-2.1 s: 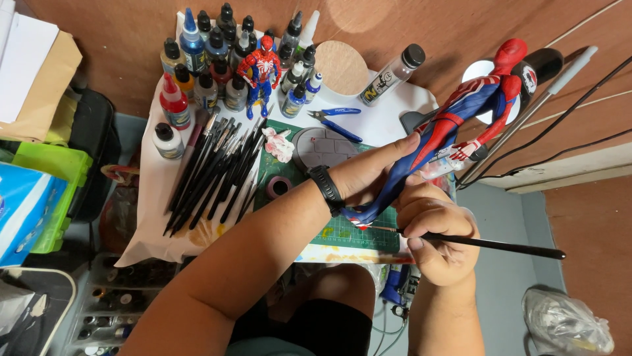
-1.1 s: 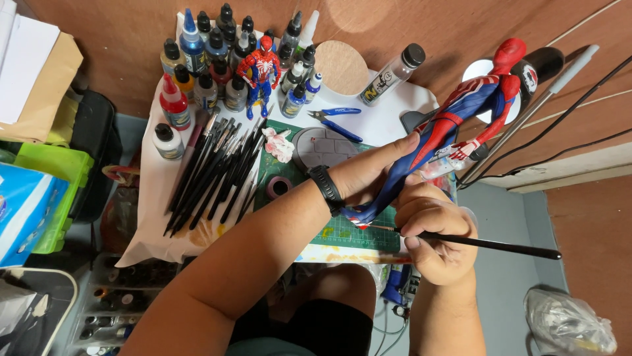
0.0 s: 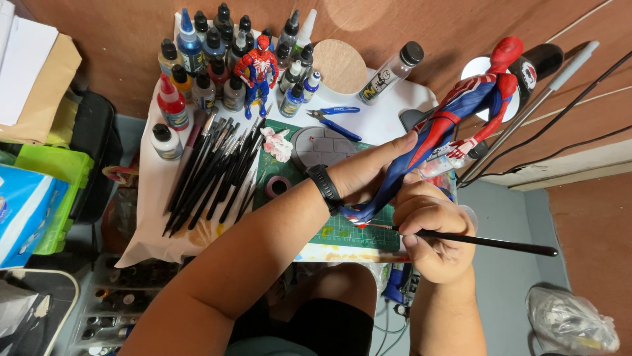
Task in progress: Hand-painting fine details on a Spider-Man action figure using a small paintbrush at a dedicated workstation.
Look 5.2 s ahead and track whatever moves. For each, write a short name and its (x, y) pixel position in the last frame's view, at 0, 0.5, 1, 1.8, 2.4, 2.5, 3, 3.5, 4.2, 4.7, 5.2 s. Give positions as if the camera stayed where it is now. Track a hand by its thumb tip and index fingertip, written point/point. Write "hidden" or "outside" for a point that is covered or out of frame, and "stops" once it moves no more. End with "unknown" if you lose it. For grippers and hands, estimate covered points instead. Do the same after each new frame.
left hand: (415, 138)/(421, 172) (417, 139)/(421, 171) (418, 135)/(422, 167) (417, 137)/(424, 171) (417, 138)/(421, 170) (418, 136)/(423, 170) (424, 127)/(442, 166) (417, 128)/(440, 165) (421, 125)/(446, 166) stops
right hand: (403, 235)/(401, 233) (403, 235)/(403, 232) (409, 235)/(407, 232) (403, 235)/(402, 232) (405, 233)/(404, 232) (407, 235)/(406, 232) (404, 240)/(402, 235) (395, 236)/(395, 234) (392, 234)/(390, 235) stops

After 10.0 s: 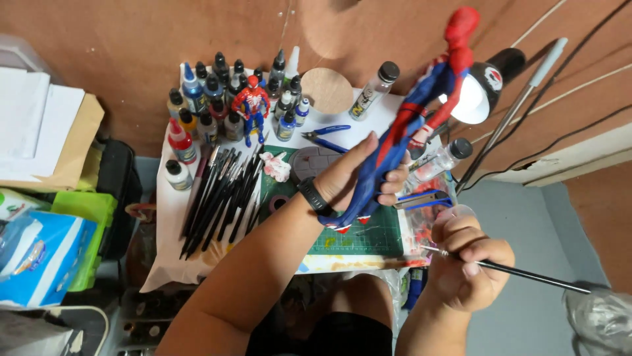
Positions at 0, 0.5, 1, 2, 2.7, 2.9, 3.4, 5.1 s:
large Spider-Man figure: (406, 119) (374, 97) (371, 94) (396, 107) (413, 127) stops
thin black paintbrush: (504, 268) (453, 206) (441, 197) (457, 229) (444, 217) (440, 214) (434, 212) (429, 212)
left hand: (374, 135)/(407, 163) (344, 116)/(392, 133) (345, 113)/(389, 131) (379, 124)/(398, 149) (399, 142)/(409, 163) (401, 142)/(403, 167) (399, 140)/(399, 168) (398, 141)/(397, 168)
right hand: (465, 265)/(464, 257) (428, 195)/(428, 193) (423, 189)/(421, 187) (433, 227)/(430, 219) (406, 221)/(405, 216) (402, 218)/(402, 214) (394, 219)/(396, 214) (390, 217)/(393, 215)

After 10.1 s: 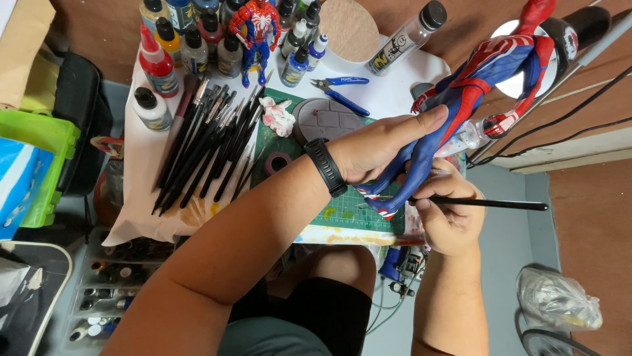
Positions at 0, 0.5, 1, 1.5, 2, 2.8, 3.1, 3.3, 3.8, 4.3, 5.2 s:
large Spider-Man figure: (464, 97) (464, 97) (463, 95) (450, 58) (429, 35) (416, 108) (393, 131) (394, 159) (378, 214) (377, 220) (341, 215)
thin black paintbrush: (461, 201) (462, 201) (466, 198) (487, 219) (468, 188) (495, 304) outside outside outside outside outside
left hand: (446, 111)/(431, 147) (445, 110)/(430, 146) (445, 110)/(430, 145) (418, 81)/(420, 119) (402, 78)/(415, 89) (410, 144)/(416, 127) (412, 188)/(425, 148) (418, 220)/(433, 183) (432, 275)/(434, 236) (425, 283)/(440, 241) (398, 273)/(399, 224)
right hand: (413, 197)/(414, 195) (413, 197)/(413, 194) (417, 197)/(417, 193) (461, 196)/(461, 198) (447, 165)/(443, 167) (478, 272)/(488, 273) (477, 330)/(486, 329) outside outside outside outside

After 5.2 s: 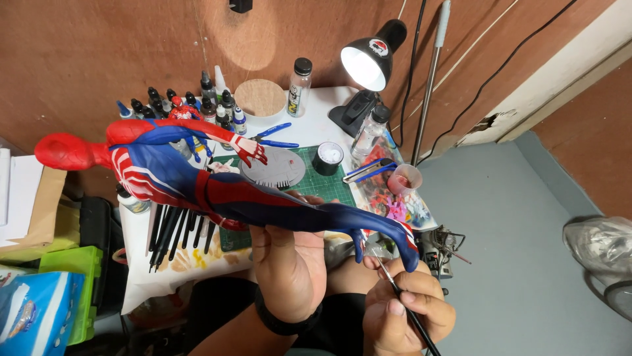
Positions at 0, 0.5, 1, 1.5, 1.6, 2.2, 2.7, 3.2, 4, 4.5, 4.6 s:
large Spider-Man figure: (222, 196) (221, 200) (219, 214) (219, 214) (219, 214) (215, 219) (215, 227) (216, 213) (219, 220) stops
left hand: (279, 221)/(271, 192) (275, 222)/(293, 172) (286, 227)/(278, 205) (288, 226)/(278, 204) (287, 226)/(277, 203) (289, 234)/(275, 208) (288, 236)/(275, 211) (282, 235)/(266, 207) (289, 237)/(275, 205) stops
right hand: (397, 302)/(407, 301) (397, 304)/(408, 303) (400, 294)/(409, 291) (401, 292)/(408, 290) (401, 293)/(409, 291) (398, 299)/(408, 295) (400, 296)/(408, 291) (402, 295)/(410, 293) (399, 290)/(405, 289) stops

